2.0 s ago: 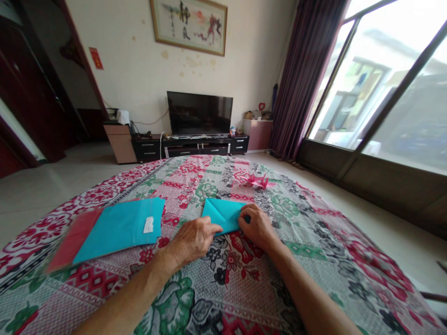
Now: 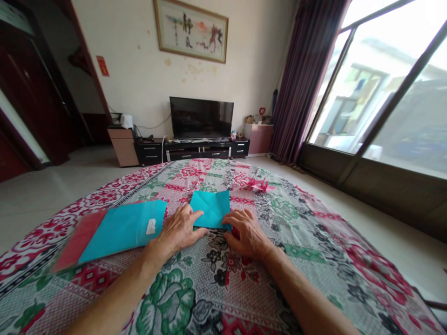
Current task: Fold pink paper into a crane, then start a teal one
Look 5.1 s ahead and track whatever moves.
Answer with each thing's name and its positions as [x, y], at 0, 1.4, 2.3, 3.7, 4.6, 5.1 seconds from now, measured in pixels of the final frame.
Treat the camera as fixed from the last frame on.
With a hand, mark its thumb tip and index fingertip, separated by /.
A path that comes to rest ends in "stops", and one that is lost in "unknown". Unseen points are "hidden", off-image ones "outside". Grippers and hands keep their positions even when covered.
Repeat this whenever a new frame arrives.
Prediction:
left hand: [206, 229]/[205, 216] [205, 227]/[209, 223] [204, 214]/[195, 222] [199, 212]/[206, 207] [205, 214]/[201, 223] [203, 220]/[198, 227]
right hand: [228, 236]/[222, 227] [228, 232]/[222, 228] [238, 231]/[232, 230] [232, 230]/[232, 232] [231, 228]/[232, 233] [229, 222]/[224, 222]

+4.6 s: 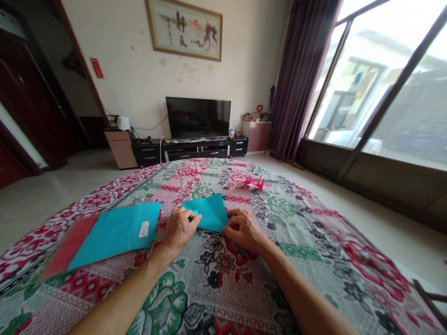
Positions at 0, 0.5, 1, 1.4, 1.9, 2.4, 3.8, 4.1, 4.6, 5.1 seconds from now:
left hand: [199, 215]/[195, 224] [197, 220]/[192, 228] [198, 216]/[197, 216] [201, 216]/[197, 215] [204, 221]/[198, 215] [203, 220]/[197, 215] [203, 220]/[197, 215] [205, 221]/[197, 215] stops
right hand: [226, 228]/[227, 233] [223, 223]/[218, 222] [224, 222]/[218, 217] [224, 225]/[218, 220] [230, 228]/[220, 219] [233, 230]/[223, 233] [239, 237]/[227, 243] [234, 236]/[228, 245] [224, 235]/[225, 239] [224, 234]/[226, 237]

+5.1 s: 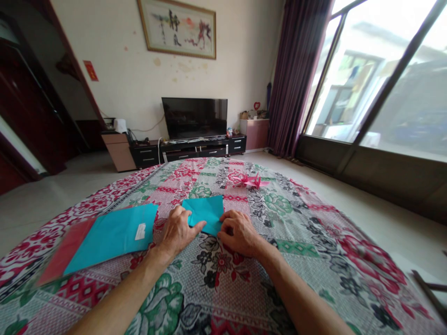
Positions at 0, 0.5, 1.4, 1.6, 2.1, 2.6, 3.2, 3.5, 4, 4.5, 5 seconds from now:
left hand: [203, 222]/[193, 213] [203, 221]/[193, 213] [203, 221]/[193, 213] [202, 221]/[193, 214] [202, 221]/[192, 211] [194, 218]/[192, 212] [185, 214]/[192, 213] [177, 213]/[191, 213] [207, 224]/[206, 213] [205, 226]/[203, 210] [180, 214]/[188, 205]
right hand: [220, 234]/[223, 236] [223, 233]/[222, 234] [222, 234]/[212, 226] [222, 234]/[209, 225] [222, 235]/[207, 230] stops

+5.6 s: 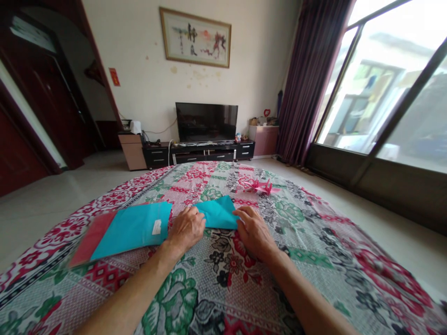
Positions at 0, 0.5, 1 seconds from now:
folded teal paper sheet: [217, 214] [217, 223] [216, 226]
left hand: [204, 219]/[202, 225] [200, 215]/[206, 215] [194, 222]/[211, 221]
right hand: [238, 221]/[231, 213] [224, 239]/[218, 221] [234, 227]/[228, 234]

